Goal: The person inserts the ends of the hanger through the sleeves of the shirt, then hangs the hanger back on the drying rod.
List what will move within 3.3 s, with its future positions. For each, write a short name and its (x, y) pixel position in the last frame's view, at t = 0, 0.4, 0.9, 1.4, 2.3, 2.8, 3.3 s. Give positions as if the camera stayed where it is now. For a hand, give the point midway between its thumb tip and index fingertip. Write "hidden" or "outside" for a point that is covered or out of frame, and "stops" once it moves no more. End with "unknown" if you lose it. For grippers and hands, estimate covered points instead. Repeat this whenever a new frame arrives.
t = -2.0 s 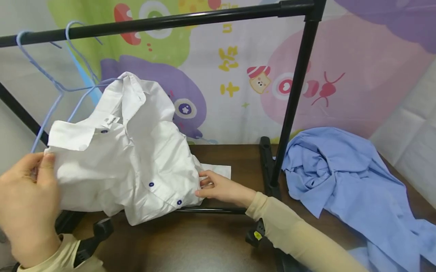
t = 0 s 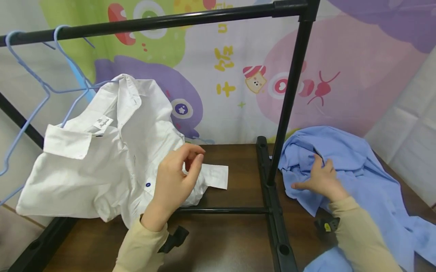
light blue button shirt: (354, 185) (354, 185) (358, 185) (343, 184) (323, 200) (326, 212) (320, 200)
left hand: (200, 153) (236, 159) (258, 166) (267, 165) (285, 166) (284, 184) (297, 201)
right hand: (298, 168) (302, 171) (316, 166) (323, 156) (322, 198) (343, 178) unknown

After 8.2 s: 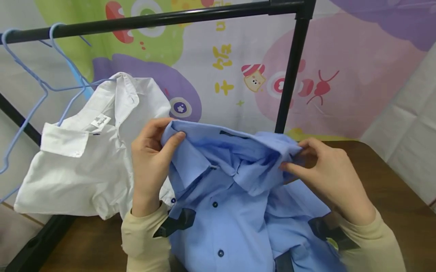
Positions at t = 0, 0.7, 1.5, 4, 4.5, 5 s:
blue wire hanger: (45, 85) (45, 85) (45, 85) hidden hidden (70, 75)
left hand: (182, 128) (195, 132) (186, 122) unknown
right hand: (280, 159) (287, 146) (278, 140) (271, 138) stops

